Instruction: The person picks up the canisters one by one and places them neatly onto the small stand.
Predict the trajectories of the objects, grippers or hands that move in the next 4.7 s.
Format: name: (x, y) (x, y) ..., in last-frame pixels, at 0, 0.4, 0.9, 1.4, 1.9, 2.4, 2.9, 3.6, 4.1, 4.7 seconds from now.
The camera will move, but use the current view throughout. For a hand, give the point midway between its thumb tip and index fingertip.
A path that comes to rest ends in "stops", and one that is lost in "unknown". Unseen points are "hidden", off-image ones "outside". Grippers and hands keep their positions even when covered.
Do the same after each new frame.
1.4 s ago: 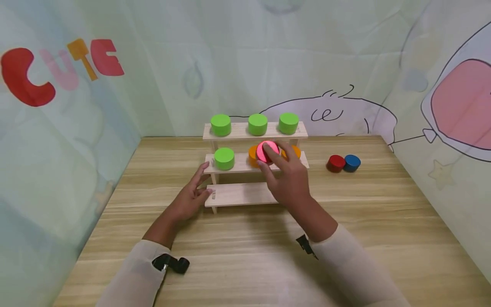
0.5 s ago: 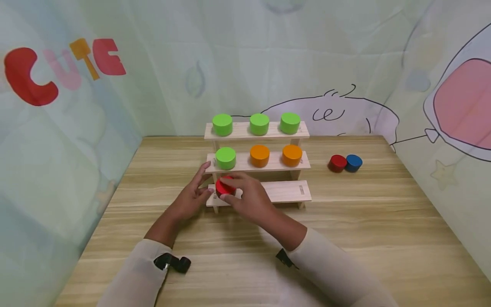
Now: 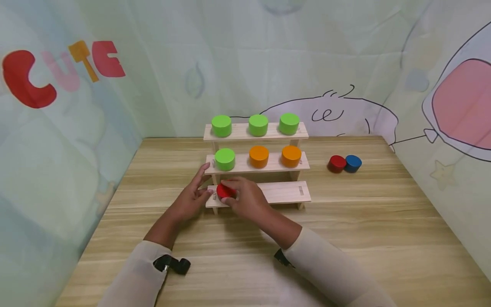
right hand: (213, 190) (213, 190) (214, 191) (227, 193) (248, 193) (277, 179) (296, 161) (316, 149) (321, 152) (322, 158)

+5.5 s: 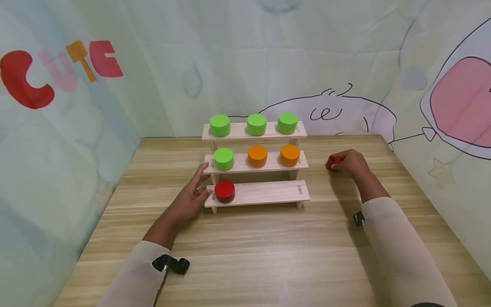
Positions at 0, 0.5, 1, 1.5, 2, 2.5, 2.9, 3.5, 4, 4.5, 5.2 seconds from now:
red canister: (335, 162) (334, 160) (333, 156) (330, 149) (324, 144) (308, 148) (285, 162) (266, 177) (259, 187) stops
right hand: (322, 161) (321, 158) (319, 152) (315, 146) (308, 142) (292, 146) (270, 161) (252, 177) (247, 185) stops

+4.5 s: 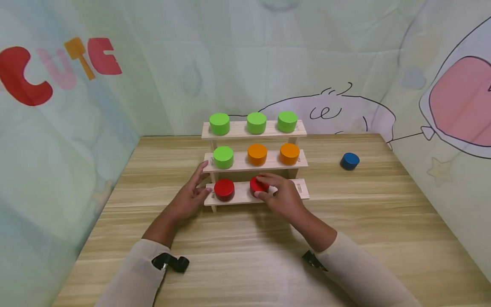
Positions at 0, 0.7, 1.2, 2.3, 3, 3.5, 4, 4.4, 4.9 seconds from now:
right hand: (246, 185) (247, 185) (249, 185) (292, 152) (325, 136) (333, 140) (338, 151) (338, 157) (337, 159)

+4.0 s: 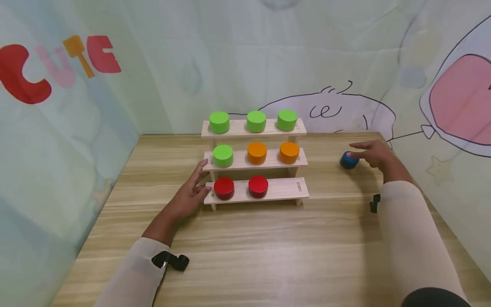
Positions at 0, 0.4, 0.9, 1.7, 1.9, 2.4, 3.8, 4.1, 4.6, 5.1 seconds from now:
blue canister: (349, 159) (350, 160) (349, 159) (349, 156) (348, 153) (337, 148) (295, 180) (294, 181) stops
right hand: (337, 149) (338, 156) (337, 157) (336, 153) (335, 149) (325, 144) (283, 177) (281, 178) stops

